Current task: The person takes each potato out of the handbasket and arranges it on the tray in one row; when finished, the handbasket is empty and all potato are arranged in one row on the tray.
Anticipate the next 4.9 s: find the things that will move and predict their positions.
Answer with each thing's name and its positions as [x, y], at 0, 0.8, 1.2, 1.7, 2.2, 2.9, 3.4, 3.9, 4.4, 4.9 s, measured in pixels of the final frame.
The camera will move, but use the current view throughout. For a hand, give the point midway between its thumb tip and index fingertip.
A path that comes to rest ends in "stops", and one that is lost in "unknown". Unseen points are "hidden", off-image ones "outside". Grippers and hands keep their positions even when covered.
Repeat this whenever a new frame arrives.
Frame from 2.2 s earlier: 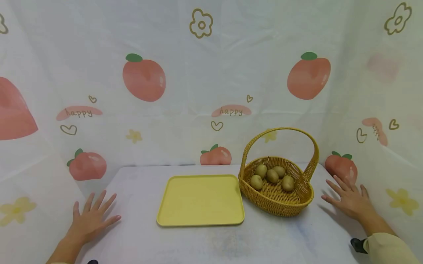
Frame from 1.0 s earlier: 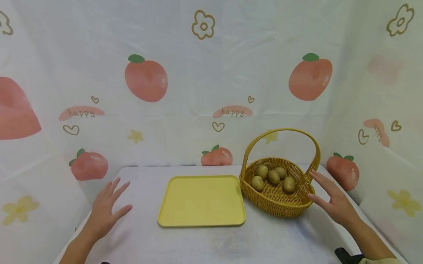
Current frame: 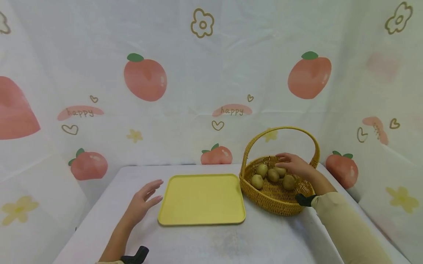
brown potato: [273, 175] [272, 176] [272, 176] [272, 176] [277, 171] [261, 176] [234, 181] [201, 195] [178, 204] [167, 206]
left hand: [159, 190] [164, 205] [163, 209] stops
right hand: [275, 160] [270, 175] [270, 177] [270, 175] [274, 169] [258, 176] [230, 182] [196, 197] [173, 206] [163, 208]

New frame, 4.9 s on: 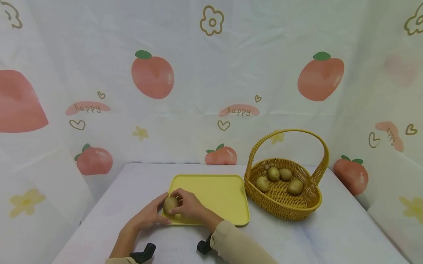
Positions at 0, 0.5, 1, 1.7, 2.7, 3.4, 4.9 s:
brown potato: [262, 184] [262, 184] [262, 184] [262, 184] [262, 184] [262, 184] [264, 176]
right hand: [167, 207] [174, 205] [172, 204] [171, 207] [226, 181] [258, 174] [260, 180]

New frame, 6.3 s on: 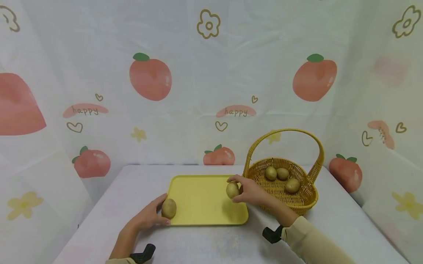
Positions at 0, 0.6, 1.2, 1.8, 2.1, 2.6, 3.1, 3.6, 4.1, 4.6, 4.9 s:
brown potato: [233, 191] [202, 199] [183, 208] stops
right hand: [228, 193] [199, 202] [180, 210] [181, 208] [188, 205] [207, 198] [236, 184] [262, 166] [267, 157] [264, 169] [263, 176]

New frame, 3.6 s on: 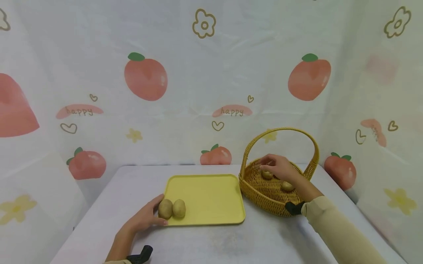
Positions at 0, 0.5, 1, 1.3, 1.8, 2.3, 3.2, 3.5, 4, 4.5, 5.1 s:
brown potato: [267, 173] [267, 173] [267, 173] [266, 174] [265, 173] [266, 164] [247, 172] [245, 177] [234, 184] [211, 197] [193, 208]
right hand: [259, 165] [263, 157] [261, 168] [260, 175] [262, 176] [261, 167] [242, 174] [241, 177] [229, 185] [205, 197] [187, 209]

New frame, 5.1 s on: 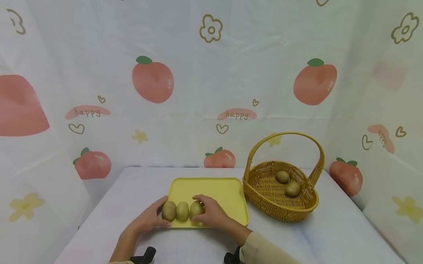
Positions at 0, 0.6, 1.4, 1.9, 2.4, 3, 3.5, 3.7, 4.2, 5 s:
brown potato: [282, 177] [282, 177] [282, 177] [282, 177] [282, 177] [282, 177] [281, 180] [282, 179] [279, 175] [264, 176]
right hand: [190, 211] [191, 211] [222, 191] [249, 179] [265, 168] [274, 174] [277, 182] [278, 180] [274, 177] [260, 178]

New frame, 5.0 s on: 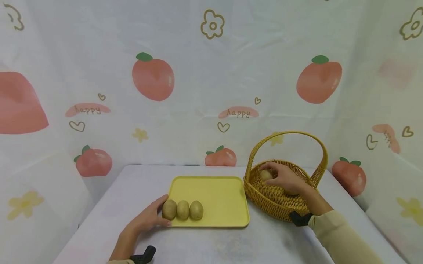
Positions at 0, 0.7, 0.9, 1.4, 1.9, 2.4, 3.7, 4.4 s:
brown potato: [266, 176] [229, 193] [221, 198] [210, 208] stops
right hand: [261, 178] [223, 197] [216, 201] [204, 209] [212, 204] [240, 192] [280, 185] [285, 190]

